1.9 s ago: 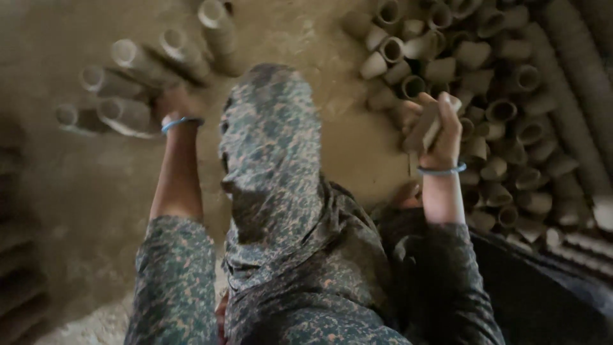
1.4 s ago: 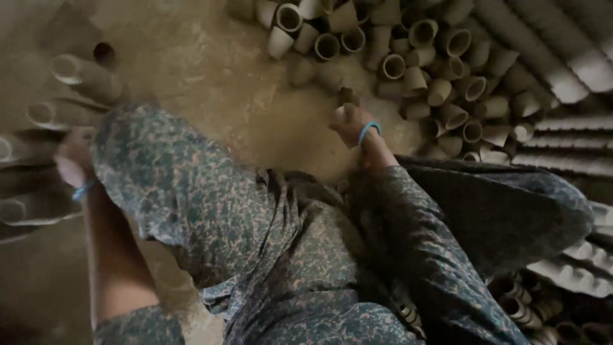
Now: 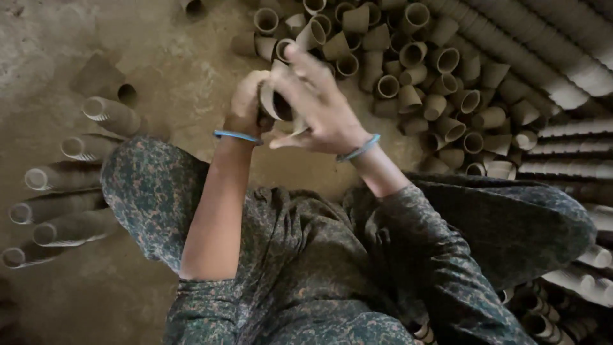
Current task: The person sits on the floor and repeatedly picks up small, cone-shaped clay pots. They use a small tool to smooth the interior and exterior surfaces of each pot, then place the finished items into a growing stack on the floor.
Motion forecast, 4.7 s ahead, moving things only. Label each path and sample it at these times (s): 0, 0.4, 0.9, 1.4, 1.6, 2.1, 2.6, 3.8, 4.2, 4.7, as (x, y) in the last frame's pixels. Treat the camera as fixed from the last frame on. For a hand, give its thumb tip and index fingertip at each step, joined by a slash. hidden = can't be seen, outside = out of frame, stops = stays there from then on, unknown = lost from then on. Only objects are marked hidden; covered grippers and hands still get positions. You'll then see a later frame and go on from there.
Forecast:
piece of grey sandpaper: (287, 103) (310, 123) (314, 128) (301, 130) (314, 109) (321, 85) (321, 111) (327, 131) (321, 113) (329, 107)
small clay pot: (276, 100) (297, 111) (302, 118) (289, 123) (301, 113) (308, 126) (275, 103) hidden hidden hidden
small clay pot: hidden hidden hidden hidden hidden hidden hidden (309, 121) (302, 91) (275, 81)
left hand: (262, 72)/(268, 85) (290, 89)/(287, 97) (291, 105)/(289, 95) (285, 108)/(287, 95) (288, 106)/(289, 97) (292, 89)/(307, 108) (241, 73)/(262, 71) (116, 190)/(114, 187) (70, 129)/(67, 126) (256, 50)/(257, 47)
right hand: (272, 129)/(278, 80) (306, 102)/(303, 72) (285, 133)/(303, 79) (270, 135)/(289, 75) (290, 112)/(305, 67) (315, 70)/(310, 79) (312, 112)/(315, 110) (311, 117)/(313, 116) (305, 100)/(306, 94) (341, 103)/(291, 63)

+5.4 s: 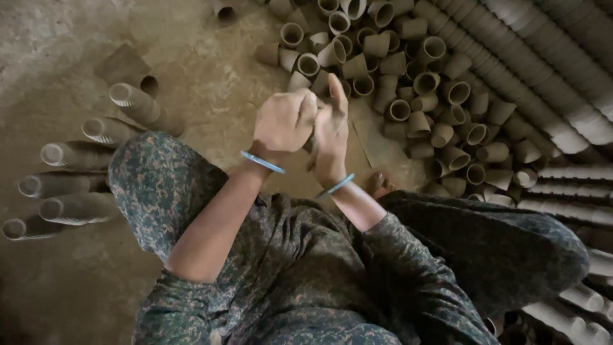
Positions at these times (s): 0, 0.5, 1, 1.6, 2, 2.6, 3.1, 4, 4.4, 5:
piece of grey sandpaper: (319, 129) (330, 135) (325, 134) (334, 131) (348, 116) (352, 113) (355, 99) (365, 111) (369, 103) (369, 102)
small clay pot: (311, 125) (319, 128) (307, 132) (315, 131) (332, 125) (336, 136) (329, 132) (317, 96) (314, 95) (308, 97)
left hand: (312, 95)/(308, 102) (308, 116)/(312, 106) (307, 113)/(306, 107) (309, 111)/(313, 98) (327, 95)/(322, 100) (334, 106)/(330, 114) (327, 103)/(328, 114) (291, 59)/(329, 73) (301, 72)/(329, 76) (286, 62)/(321, 70)
right hand: (311, 109)/(331, 79) (292, 147)/(320, 92) (295, 135)/(319, 82) (301, 141)/(325, 88) (348, 87)/(328, 71) (360, 79)/(345, 63) (339, 85)/(349, 54) (358, 109)/(373, 46) (375, 83)/(369, 44) (367, 92)/(370, 49)

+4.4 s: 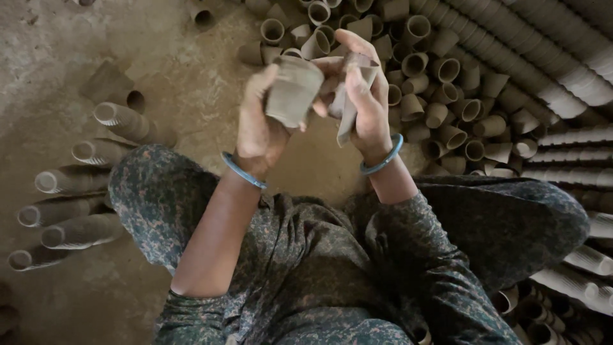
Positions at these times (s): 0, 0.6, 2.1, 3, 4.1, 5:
piece of grey sandpaper: (350, 96) (349, 95) (323, 108) (318, 102) (352, 101) (343, 93)
small clay pot: (292, 92) (286, 95) (305, 97) (309, 95) (308, 98) (132, 194)
left hand: (275, 70)/(307, 71) (259, 62)/(297, 65) (281, 66)/(314, 81) (286, 69)/(319, 75) (280, 66)/(312, 79) (115, 198)/(114, 197)
right hand: (353, 75)/(344, 33) (345, 85)/(345, 39) (296, 122)/(316, 57) (297, 126)/(331, 45) (369, 63)/(352, 37) (366, 66)/(338, 44)

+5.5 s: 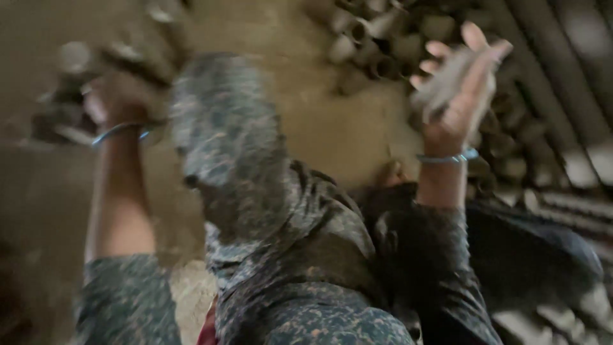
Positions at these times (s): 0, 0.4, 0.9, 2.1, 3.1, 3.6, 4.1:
piece of grey sandpaper: (450, 84) (467, 84) (364, 104) (379, 102) (386, 109) (392, 106) (385, 109)
small clay pot: (351, 82) (351, 82) (342, 95) (352, 48) (367, 94) (369, 101) (354, 107)
left hand: (145, 93)/(138, 89) (140, 104)/(130, 97) (126, 107)/(110, 100) (344, 30)/(319, 3) (380, 64)/(373, 71) (369, 75)/(371, 66) (366, 74)/(366, 73)
right hand: (504, 59)/(472, 25) (517, 66)/(483, 32) (345, 96)/(352, 99) (384, 72)/(367, 51) (397, 88)/(410, 46) (365, 102)/(398, 54) (353, 104)/(408, 37)

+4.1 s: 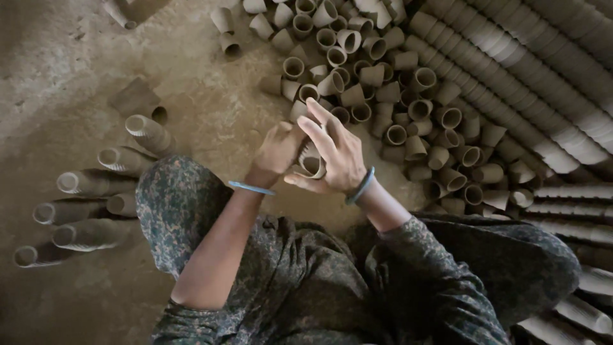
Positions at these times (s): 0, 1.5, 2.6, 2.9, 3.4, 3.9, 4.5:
piece of grey sandpaper: (316, 163) (330, 144) (313, 148) (333, 124) (335, 121) (319, 140) (338, 156)
small clay pot: (310, 159) (316, 149) (307, 140) (325, 154) (323, 152) (309, 135) (320, 158)
left hand: (306, 133)/(308, 130) (304, 128)/(304, 123) (306, 138)/(304, 122) (315, 128)/(317, 128) (313, 132)/(312, 130) (304, 120)/(311, 120) (311, 131)/(311, 135)
right hand: (291, 165)/(312, 106) (311, 138)/(315, 103) (290, 148)/(308, 96) (334, 93)/(320, 85) (320, 109)/(321, 87) (301, 138)/(322, 95) (317, 109)/(296, 127)

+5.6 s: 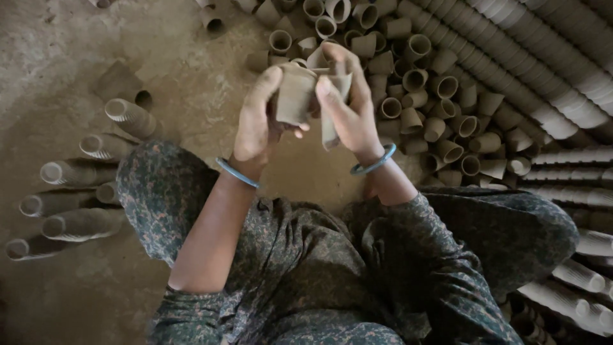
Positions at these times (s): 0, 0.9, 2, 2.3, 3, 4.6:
piece of grey sandpaper: (332, 107) (315, 111) (326, 118) (329, 112) (316, 110) hidden
small clay pot: (295, 96) (298, 108) (305, 111) (302, 114) hidden hidden
left hand: (273, 71)/(299, 70) (276, 85)/(297, 87) (288, 94)/(297, 80) (281, 91)/(294, 85) (149, 125)/(130, 105) (167, 85)/(175, 83)
right hand: (319, 85)/(326, 49) (291, 110)/(304, 70) (313, 90)/(302, 66) (320, 81)/(307, 64) (316, 76)/(299, 68) (360, 147)/(373, 139)

